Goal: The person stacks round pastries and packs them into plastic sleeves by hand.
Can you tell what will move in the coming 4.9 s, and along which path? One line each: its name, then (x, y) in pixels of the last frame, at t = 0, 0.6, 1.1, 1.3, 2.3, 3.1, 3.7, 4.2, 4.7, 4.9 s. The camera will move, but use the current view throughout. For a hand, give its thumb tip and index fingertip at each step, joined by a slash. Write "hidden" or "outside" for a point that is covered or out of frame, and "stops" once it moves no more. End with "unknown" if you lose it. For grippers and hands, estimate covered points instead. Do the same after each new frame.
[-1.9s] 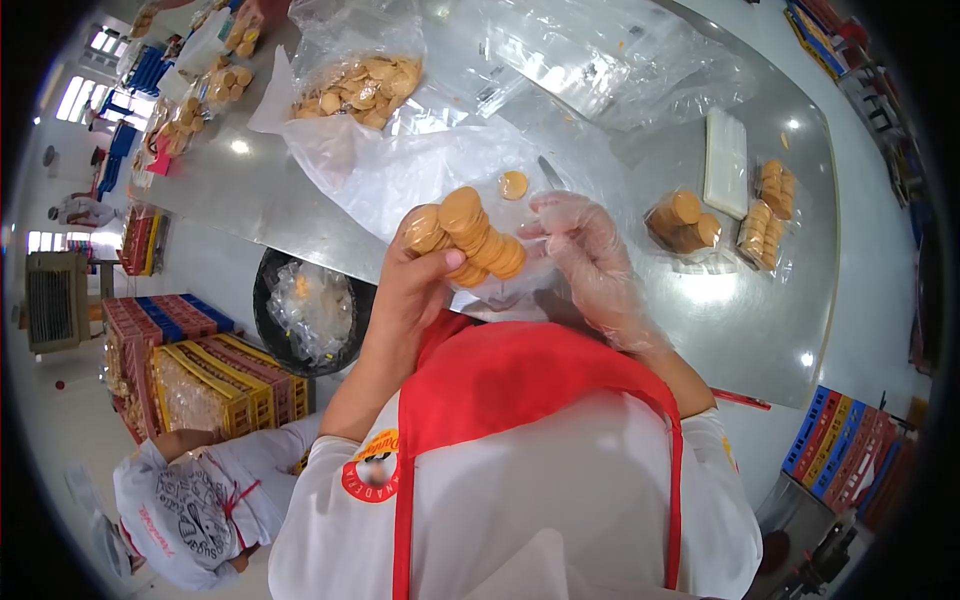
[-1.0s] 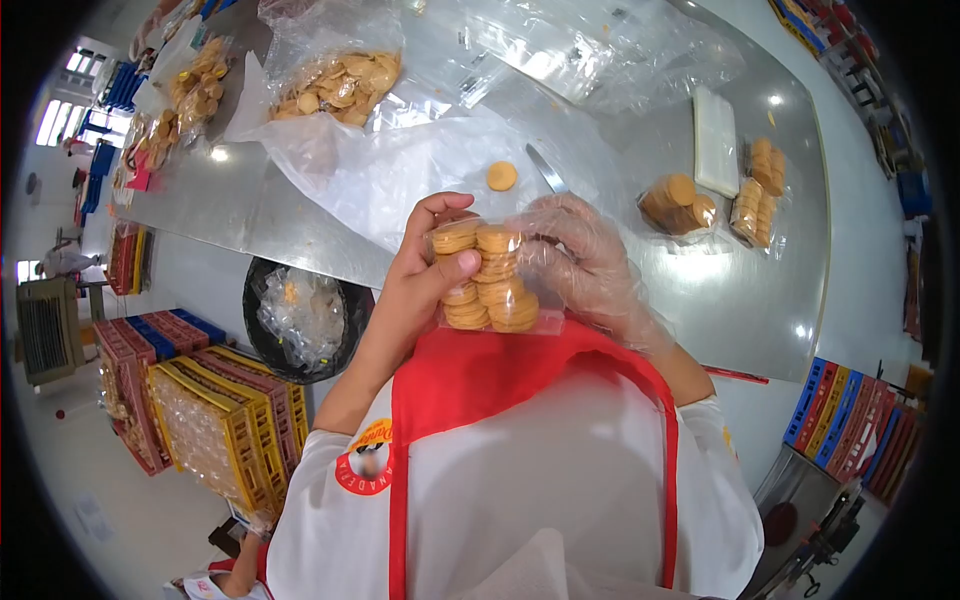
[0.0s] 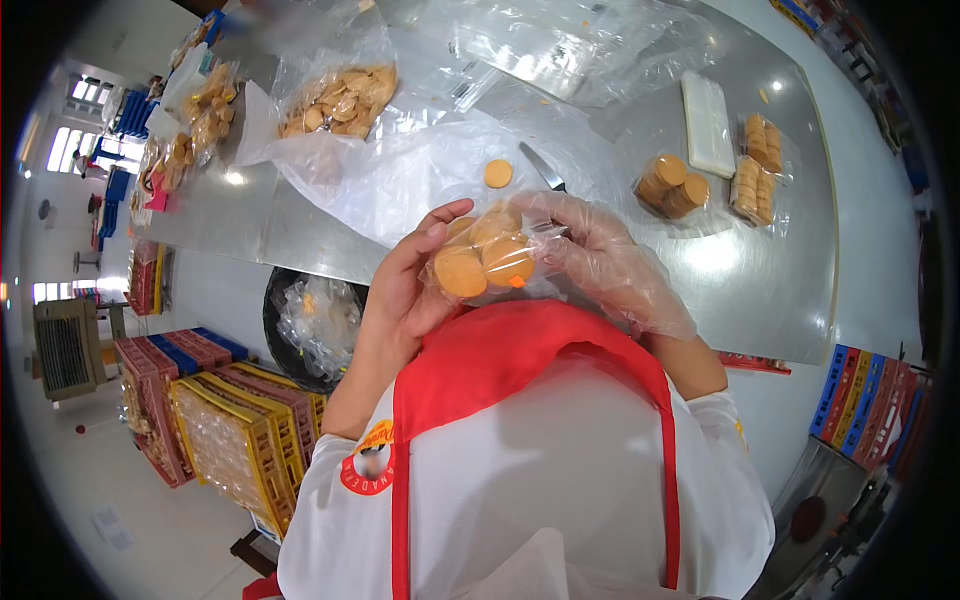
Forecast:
clear plastic sleeve: (489, 252) (489, 257) (491, 265) (490, 263) (446, 232) (391, 218) stops
stack of round pastries: (458, 261) (461, 266) (464, 270) (461, 269) (434, 239) (386, 226) stops
stack of round pastries: (504, 249) (510, 258) (514, 265) (515, 261) (556, 219) (466, 244) (462, 207) (451, 210) stops
left hand: (437, 226)/(470, 205) (472, 298)/(466, 216) (471, 291)/(472, 227) (471, 286)/(471, 225) (457, 260)/(419, 230) (417, 235)/(370, 222) stops
right hand: (533, 249)/(517, 214) (536, 283)/(524, 176) (540, 291)/(504, 190) (538, 282)/(503, 191) (581, 219)/(552, 177) (478, 261)/(457, 211) (467, 204)/(459, 190) (450, 221)/(455, 191) (455, 229)/(455, 192) (454, 228)/(453, 190)

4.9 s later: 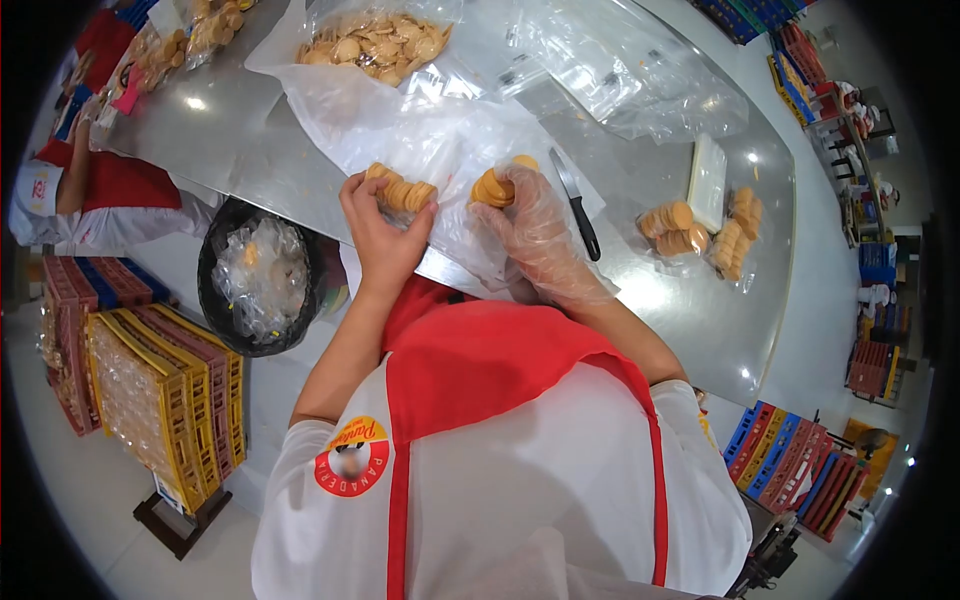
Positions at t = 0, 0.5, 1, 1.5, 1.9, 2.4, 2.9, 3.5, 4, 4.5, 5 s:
clear plastic sleeve: (411, 177) (411, 178) (418, 179) (418, 179) (416, 180) (429, 205) (466, 234) (505, 239) (517, 272) (534, 303) (521, 288)
stack of round pastries: (399, 189) (399, 190) (403, 191) (402, 190) (402, 190) (398, 206) (430, 232) (471, 248) (473, 261) (497, 312) (479, 292)
stack of round pastries: (494, 187) (540, 171) (535, 206) hidden hidden hidden hidden hidden hidden (588, 235) (588, 235)
left hand: (428, 208)/(383, 180) (428, 208)/(383, 180) (429, 207)/(387, 179) (427, 209)/(387, 180) (428, 208)/(385, 179) (424, 244)/(364, 177) (413, 291)/(414, 173) (440, 299)/(439, 187) (477, 303)/(402, 199) (489, 336)/(450, 289) (481, 330)/(455, 263)
right hand: (483, 210)/(501, 172) (522, 192)/(549, 162) (529, 226)/(546, 195) (506, 220)/(496, 187) (503, 221)/(501, 200) (490, 209)/(479, 192) (534, 215)/(505, 211) (581, 201)/(546, 189) (549, 288)/(553, 263) (536, 315)/(550, 304) (532, 303)/(552, 271)

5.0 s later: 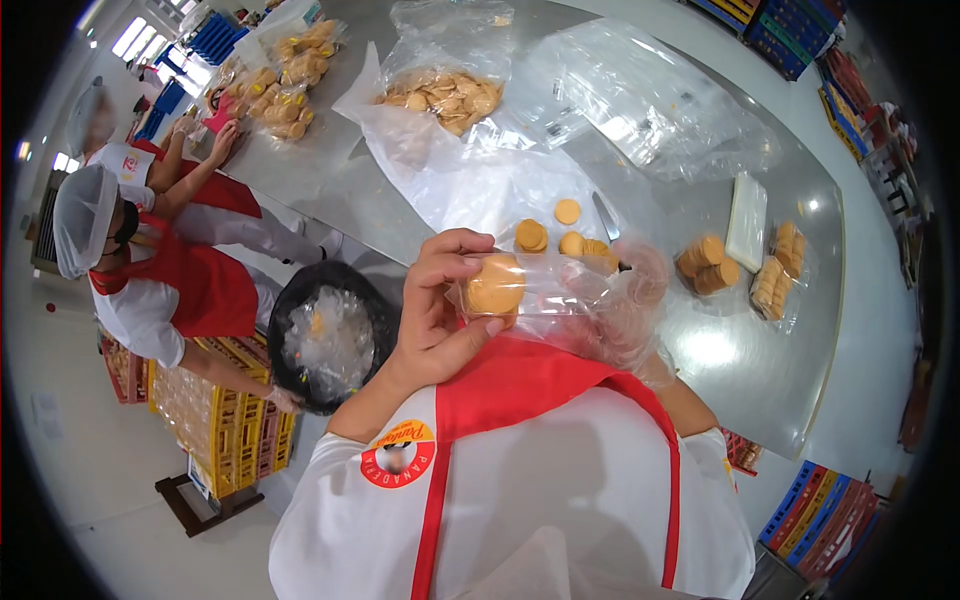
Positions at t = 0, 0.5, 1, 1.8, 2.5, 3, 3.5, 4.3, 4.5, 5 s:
clear plastic sleeve: (533, 294) (531, 292) (524, 294) (526, 285) (535, 253) (528, 270) (522, 290) (528, 263) (531, 260) (465, 279)
stack of round pastries: (494, 289) (497, 283) (498, 292) (498, 284) (510, 259) (501, 276) (495, 293) (501, 271) (502, 267) (452, 278)
left hand: (497, 325)/(472, 261) (484, 293)/(482, 243) (486, 261)/(486, 243) (486, 249)/(490, 236) (513, 240)/(523, 228) (504, 255)/(509, 236) (493, 269)/(505, 252) (496, 245)/(508, 236) (492, 241)/(515, 237) (413, 245)/(464, 242)
right hand: (551, 315)/(560, 282) (534, 310)/(530, 267) (534, 290)/(532, 255) (523, 278)/(526, 245) (529, 248)/(530, 214) (526, 262)/(524, 232) (531, 279)/(522, 251) (532, 258)/(528, 230) (534, 255)/(531, 228) (566, 235)/(569, 198)

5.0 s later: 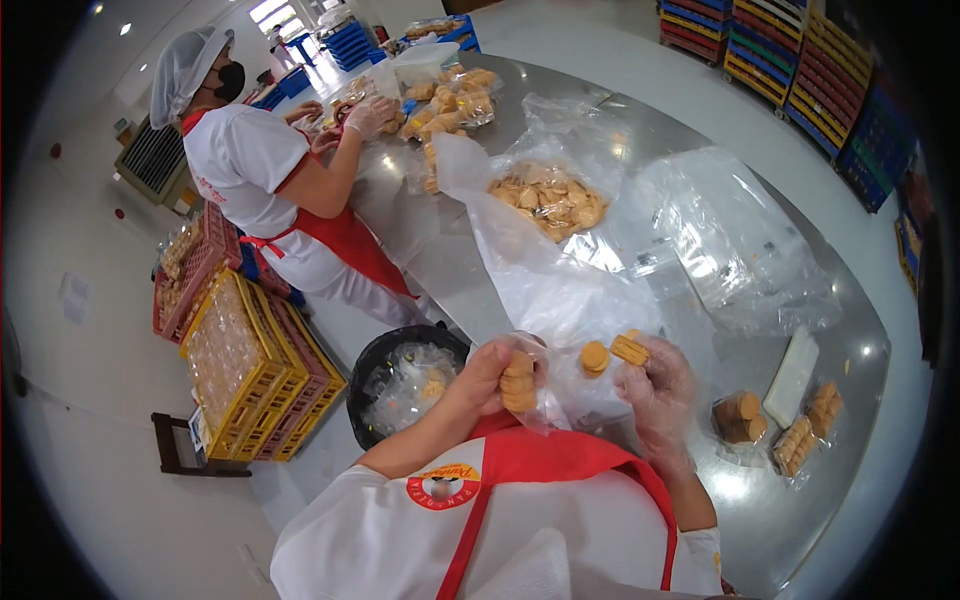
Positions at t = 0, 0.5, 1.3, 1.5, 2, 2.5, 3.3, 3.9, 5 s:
clear plastic sleeve: (528, 387) (514, 409) (482, 391) (477, 389) (499, 372) (525, 403) (535, 402) (538, 401) (549, 403)
stack of round pastries: (518, 382) (501, 401) (474, 385) (467, 384) (480, 371) (503, 401) (513, 407) (510, 397) (523, 392)
short stack of round pastries: (630, 351) (596, 344) (622, 324) stops
left hand: (494, 347)/(537, 353) (466, 370)/(523, 363) (430, 354)/(490, 350) (425, 352)/(484, 354) (449, 334)/(488, 342) (499, 366)/(524, 361) (520, 370)/(538, 357) (508, 426)/(527, 364) (516, 426)/(538, 364)
right hand: (624, 375)/(636, 344) (607, 353)/(604, 337) (616, 321)/(617, 313) (618, 311)/(622, 299) (550, 388)/(524, 381) (523, 410)/(503, 369) (526, 398)/(517, 378) (527, 418)/(522, 370) (524, 420)/(522, 363)

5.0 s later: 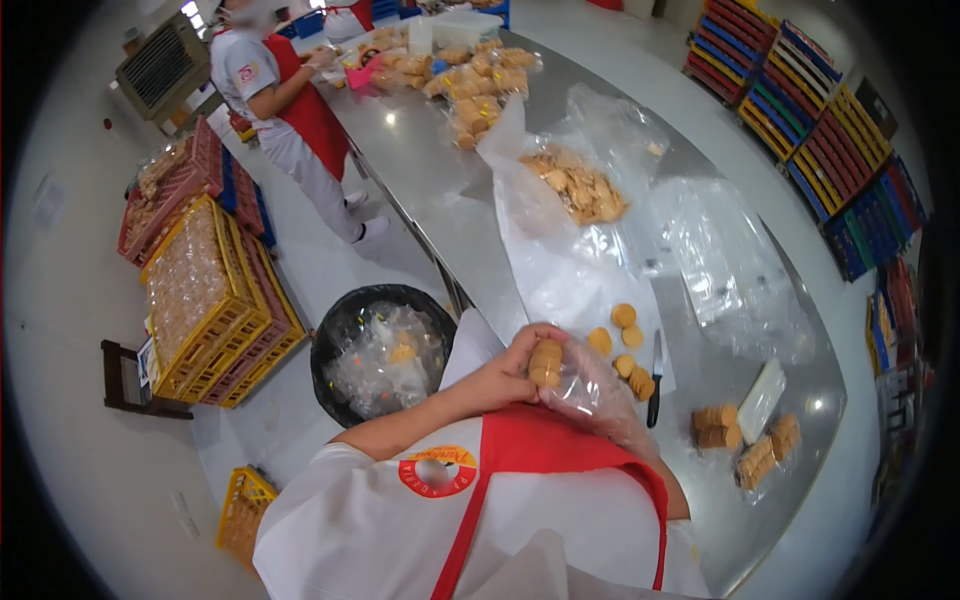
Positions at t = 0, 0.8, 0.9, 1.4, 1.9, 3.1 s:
clear plastic sleeve: (570, 378) (391, 297) (378, 317) (376, 363) (372, 362) hidden
stack of round pastries: (546, 363) (630, 345) (626, 346) (604, 347) (579, 354) (594, 360)
left hand: (533, 397)/(564, 338) (383, 319)/(365, 300) (372, 331)/(356, 321) (382, 376)/(364, 368) (388, 381)/(372, 371) (590, 389)/(605, 339)
right hand: (544, 392)/(548, 334) (656, 348)/(617, 327) (656, 343)/(611, 327) (644, 337)/(581, 326) (609, 341)/(559, 330) (622, 361)/(597, 342)

